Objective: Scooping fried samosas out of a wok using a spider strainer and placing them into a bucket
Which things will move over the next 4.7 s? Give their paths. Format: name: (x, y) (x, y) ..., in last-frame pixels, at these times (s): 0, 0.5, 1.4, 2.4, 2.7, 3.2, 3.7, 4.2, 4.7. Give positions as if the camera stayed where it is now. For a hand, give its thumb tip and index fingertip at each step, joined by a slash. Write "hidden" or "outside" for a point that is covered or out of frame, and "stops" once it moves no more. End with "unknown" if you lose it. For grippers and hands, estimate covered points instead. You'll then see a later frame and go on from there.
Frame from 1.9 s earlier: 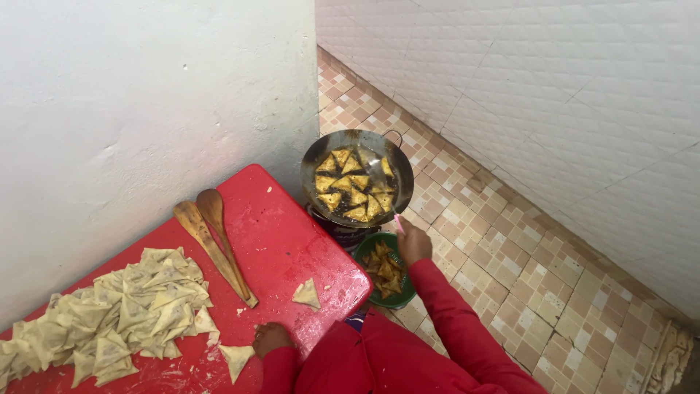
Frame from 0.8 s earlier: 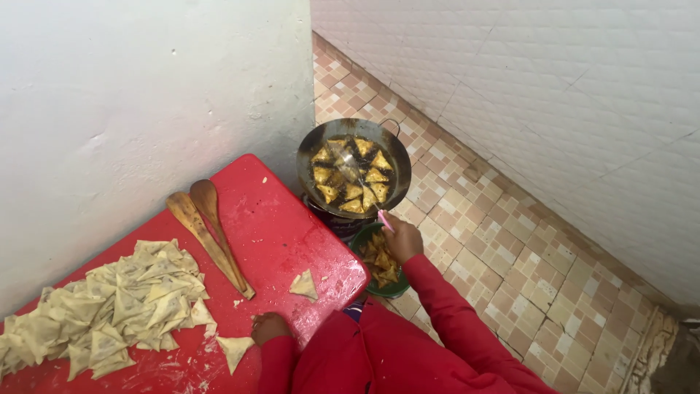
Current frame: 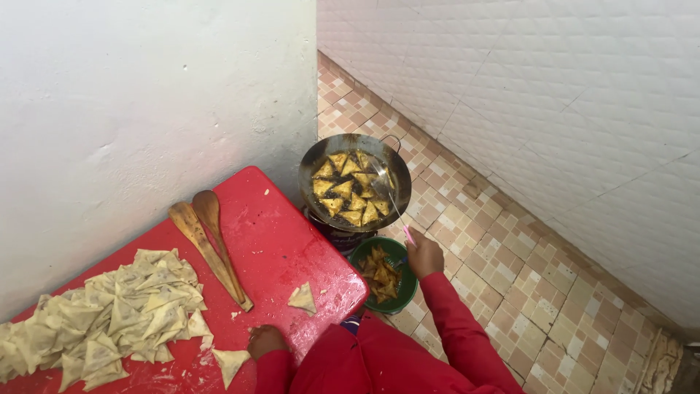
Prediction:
spider strainer with pink handle: (385, 186) (372, 196) (376, 206) (368, 197) (371, 199) (380, 196) (366, 201) (366, 180) (355, 189)
right hand: (408, 241)/(409, 225) (403, 246)/(402, 230) (430, 258)/(427, 241) (421, 248)/(418, 232) (425, 248)/(421, 232) (416, 241)/(415, 225) (405, 246)/(402, 230) (389, 220)/(392, 209) (391, 232)/(391, 217)

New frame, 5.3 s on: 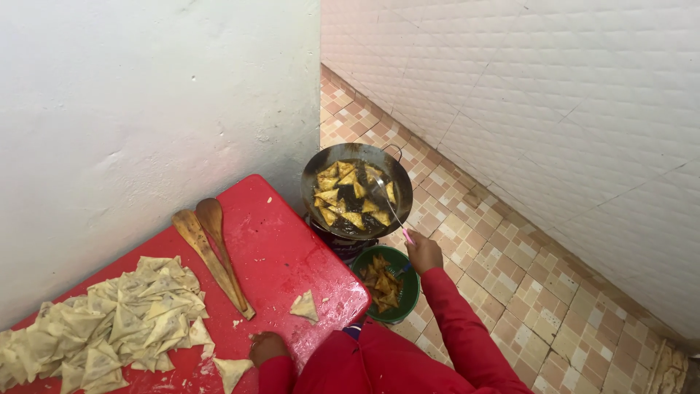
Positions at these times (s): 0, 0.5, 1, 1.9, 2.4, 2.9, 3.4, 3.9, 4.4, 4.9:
spider strainer with pink handle: (381, 194) (377, 192) (368, 197) (393, 194) (384, 200) (366, 180) (362, 184) (361, 174) stops
right hand: (406, 242)/(408, 228) (402, 238)/(401, 227) (402, 254)/(400, 239) (411, 242)/(414, 232) (416, 238)/(414, 230) (396, 224)/(393, 211) (400, 221)/(393, 211) (392, 209)/(388, 196) (404, 206)/(397, 197) (402, 214)/(398, 206)

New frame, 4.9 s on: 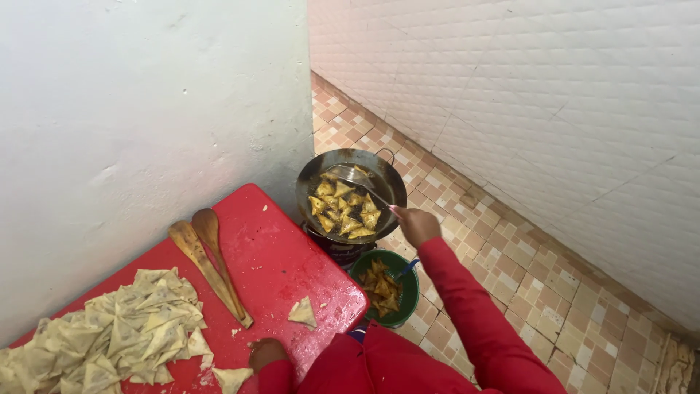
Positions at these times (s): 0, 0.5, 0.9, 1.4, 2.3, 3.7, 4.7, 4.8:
spider strainer with pink handle: (355, 181) (363, 192) (373, 186) (362, 203) (345, 194) (383, 193) (349, 215) (350, 218)
batch of fried samosas: (343, 205) (343, 207) (345, 205) (348, 204) (355, 198) (343, 205) (336, 191) (338, 192)
right hand: (395, 216)/(391, 209) (391, 209)/(393, 210) (407, 234)/(402, 222) (390, 250)/(388, 240) (371, 236)/(368, 224) (408, 240)/(408, 230) (371, 249)/(370, 247) (374, 254)/(374, 251)

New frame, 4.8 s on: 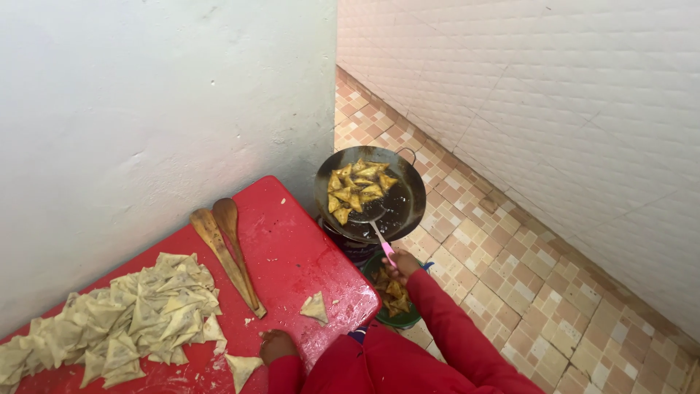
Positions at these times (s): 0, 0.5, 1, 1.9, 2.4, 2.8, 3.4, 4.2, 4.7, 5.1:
spider strainer with pink handle: (369, 214) (364, 205) (377, 217) (373, 199) (385, 219) (367, 221) (359, 198) (377, 204) (381, 188) (387, 168)
batch of fried samosas: (358, 187) (358, 186) (362, 191) (366, 181) (369, 197) (360, 199) (354, 181) (370, 189) (375, 173) (380, 151)
right hand: (391, 252)/(390, 249) (383, 241)/(382, 239) (407, 255)/(402, 253) (387, 245)/(388, 240) (410, 261)/(408, 258) (399, 260)/(395, 258) (376, 249)/(380, 239) (398, 269)/(401, 255) (401, 266)/(405, 250) (401, 258)/(410, 242)

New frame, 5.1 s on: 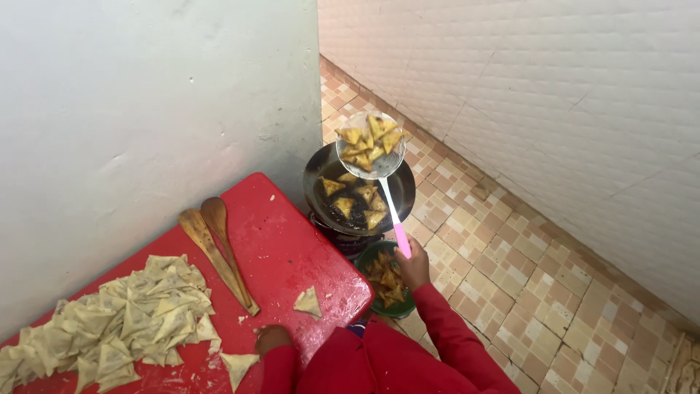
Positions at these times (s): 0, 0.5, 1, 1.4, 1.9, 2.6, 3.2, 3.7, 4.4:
spider strainer with pink handle: (376, 160) (372, 178) (372, 203) (375, 168) (377, 154) (376, 158) (380, 157) (378, 174) (380, 165)
batch of fried samosas: (369, 142) (365, 163) (364, 189) (369, 150) (372, 132) (370, 138) (375, 136) (370, 158) (375, 144)
right hand: (395, 249)/(403, 233) (395, 263)/(399, 250) (391, 274)/(389, 267) (392, 258)/(396, 246) (398, 249)/(396, 236) (399, 253)/(407, 235) (401, 251)/(410, 233) (402, 263)/(409, 244) (405, 257)/(412, 240)

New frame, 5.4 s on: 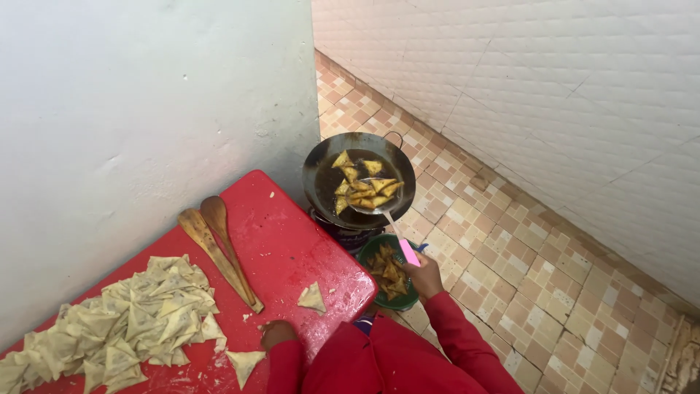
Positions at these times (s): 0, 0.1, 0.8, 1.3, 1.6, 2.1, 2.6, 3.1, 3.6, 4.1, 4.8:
spider strainer with pink handle: (378, 201) (383, 189) (382, 167) (381, 198) (388, 149) (406, 180) (465, 245) (399, 279) (402, 272) (478, 241) (401, 182)
batch of fried samosas: (372, 193) (375, 175) (375, 148) (374, 185) (383, 128) (404, 162) (464, 235) (392, 274) (386, 274) stops
right hand: (402, 265)/(406, 250) (404, 267)/(409, 250) (410, 258)/(416, 242) (407, 272)/(411, 253) (410, 246)/(421, 228) (432, 274)/(434, 258) (485, 317)/(495, 305) (431, 320)/(429, 300) (418, 323)/(420, 311) (455, 310)/(462, 308) (420, 232)/(422, 220)

